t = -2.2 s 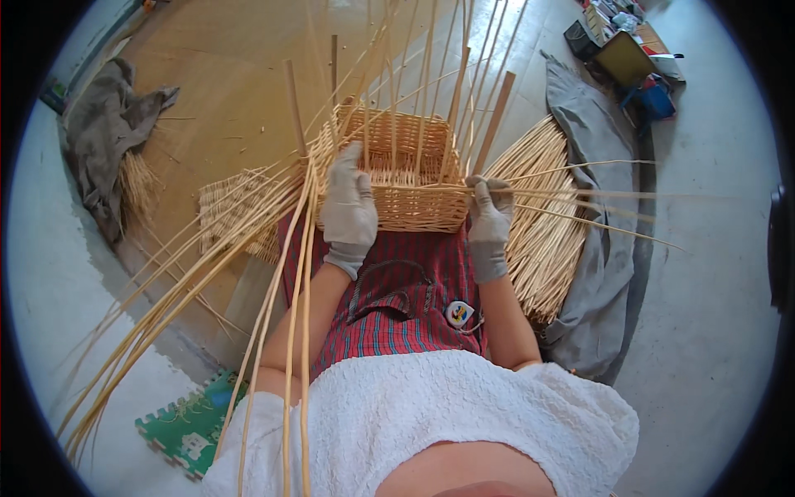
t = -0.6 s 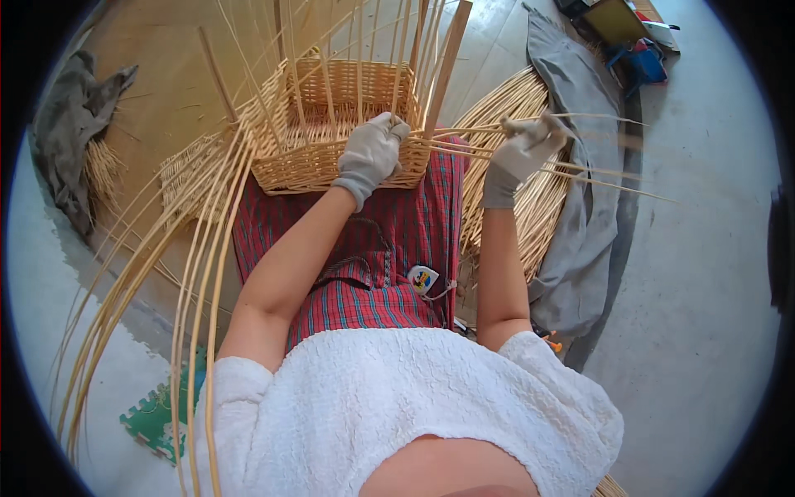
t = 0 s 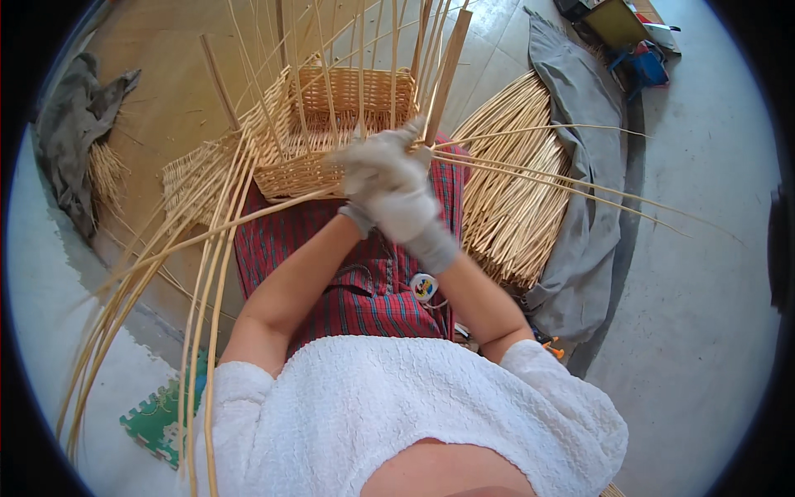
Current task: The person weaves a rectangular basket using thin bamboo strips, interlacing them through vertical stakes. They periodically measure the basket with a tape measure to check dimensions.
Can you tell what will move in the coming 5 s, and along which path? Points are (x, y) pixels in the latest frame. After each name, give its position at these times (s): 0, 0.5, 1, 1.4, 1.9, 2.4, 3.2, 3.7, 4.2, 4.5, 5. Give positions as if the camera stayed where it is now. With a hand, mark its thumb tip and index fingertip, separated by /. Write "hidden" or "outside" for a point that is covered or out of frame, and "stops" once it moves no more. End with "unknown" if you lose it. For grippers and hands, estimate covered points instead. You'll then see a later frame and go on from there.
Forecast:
rectangular woven basket: (338, 132) (351, 131) (341, 135) (354, 133) (354, 133) (356, 128) (350, 127) (350, 129) (346, 128) stops
thin bamboo strip: (242, 219) (429, 34) hidden hidden hidden hidden hidden hidden hidden hidden hidden
thin bamboo strip: hidden hidden hidden (236, 330) (419, 96) (429, 255) (457, 165) (470, 156) (424, 70) (478, 98) (409, 50)
left hand: (417, 149)/(411, 121) (430, 41)/(431, 49) (283, 198)/(286, 194) (234, 220)/(231, 201) (197, 225)/(217, 206) (308, 159)/(276, 161) (297, 150)/(271, 149) (334, 140)/(333, 151) (338, 138)/(334, 149) (343, 121)/(326, 114) (382, 138)/(378, 144)
right hand: (381, 159)/(385, 125) (413, 132)/(437, 129) (422, 121)/(446, 110) (239, 342)/(235, 316) (399, 125)/(377, 132) (358, 191)/(352, 180) (393, 145)/(400, 126) (419, 153)/(420, 147) (403, 113)/(406, 85) (405, 150)/(397, 148) (402, 86)/(408, 59)

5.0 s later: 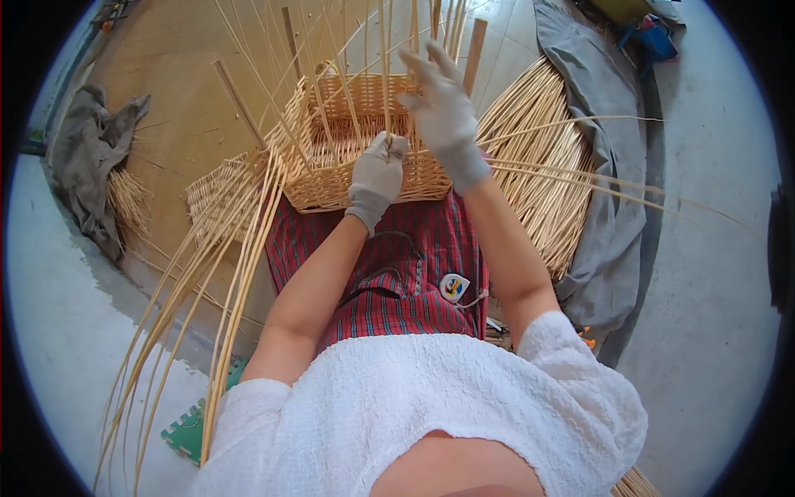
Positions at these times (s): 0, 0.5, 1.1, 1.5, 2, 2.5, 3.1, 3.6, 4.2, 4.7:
rectangular woven basket: (363, 140) (360, 144) (363, 141) (376, 135) (378, 141) (380, 135) (358, 139) stops
thin bamboo strip: (416, 56) (565, 122) hidden hidden hidden hidden hidden hidden hidden hidden
thin bamboo strip: hidden hidden hidden (291, 96) (305, 52) (234, 36) (483, 151) (502, 132) (547, 132) (518, 131)
left hand: (401, 145)/(397, 151) (419, 139)/(394, 122) (355, 186)/(343, 163) (297, 204)/(276, 184) (300, 195)/(286, 181) (300, 204)/(279, 191) (325, 170)/(312, 148) (330, 147)/(329, 152) (366, 145)/(360, 139) (377, 140)/(372, 151)
right hand: (414, 93)/(417, 65) (472, 141)/(451, 137) (457, 177)/(443, 186) (279, 117)/(316, 100) (286, 103)/(304, 60) (214, 77)/(238, 55) (410, 152)/(402, 153) (373, 122)/(381, 91) (444, 145)/(450, 137) (467, 128)/(467, 113)

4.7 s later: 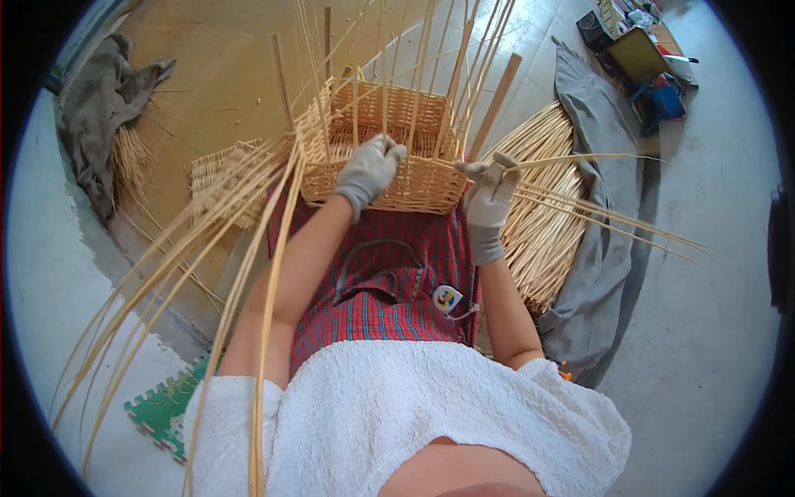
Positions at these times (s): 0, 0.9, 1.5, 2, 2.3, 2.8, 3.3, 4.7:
thin bamboo strip: (534, 164) (575, 109) (495, 129) hidden hidden hidden hidden hidden
thin bamboo strip: hidden hidden hidden hidden hidden (252, 376) (473, 157) (499, 189)
left hand: (402, 149)/(395, 158) (444, 151)/(438, 157) (447, 154)/(434, 153) (424, 190)/(427, 154) (269, 190)/(268, 190) (287, 195)/(277, 162) (318, 182)/(295, 169) (325, 179)/(317, 164)
right hand: (490, 153)/(492, 140) (493, 83)/(498, 38) (484, 129)/(507, 103) (469, 155)/(486, 131) (380, 220)/(375, 200) (296, 342)/(311, 322) (442, 144)/(430, 138) (457, 173)/(449, 169)

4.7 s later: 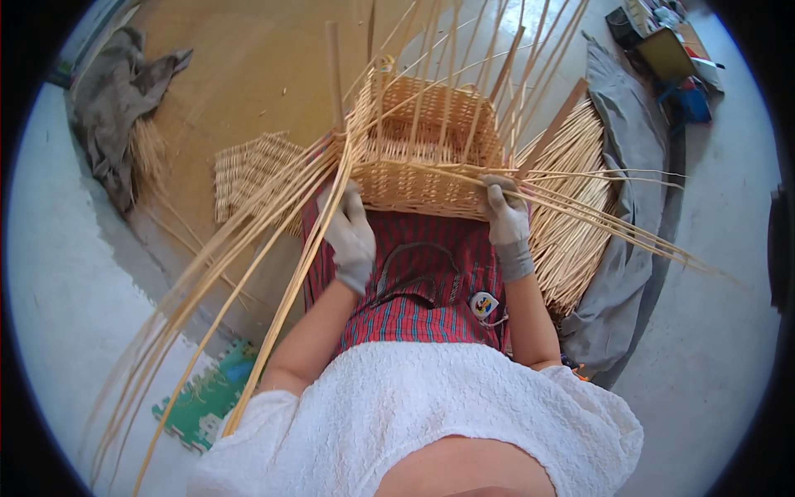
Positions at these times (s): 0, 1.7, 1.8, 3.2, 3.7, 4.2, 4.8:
thin bamboo strip: (540, 203) (549, 86) (549, 86) hidden hidden hidden hidden
thin bamboo strip: hidden hidden hidden (536, 164) (559, 181) (586, 202) (603, 217)
left hand: (366, 185)/(358, 169) (465, 151)/(459, 158) (465, 152)/(461, 157) (385, 167)/(382, 161) (398, 149)/(393, 151) (436, 144)/(422, 138) (453, 146)/(452, 135)
right hand: (500, 183)/(492, 178) (538, 128)/(543, 109) (549, 147)/(549, 129) (481, 156)/(485, 148) (496, 167)/(494, 148) (515, 170)/(522, 161) (567, 193)/(564, 188)

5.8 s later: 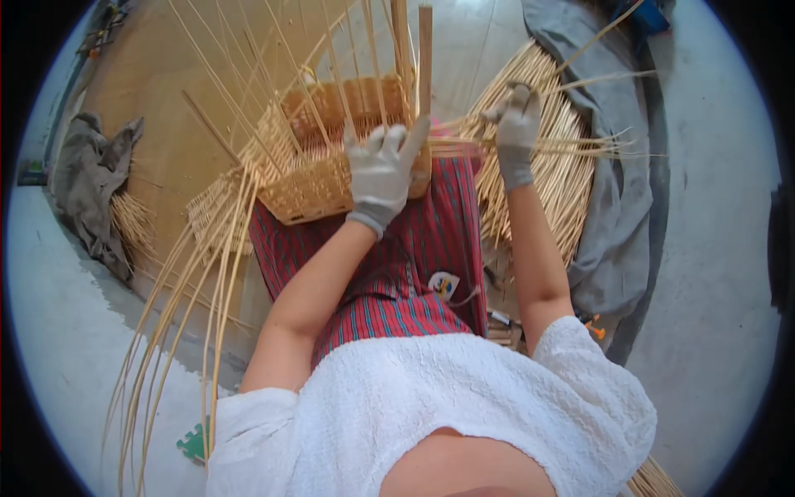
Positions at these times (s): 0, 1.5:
left hand: (414, 167)/(418, 116) (317, 221)/(310, 205)
right hand: (522, 90)/(510, 85) (431, 115)/(446, 106)

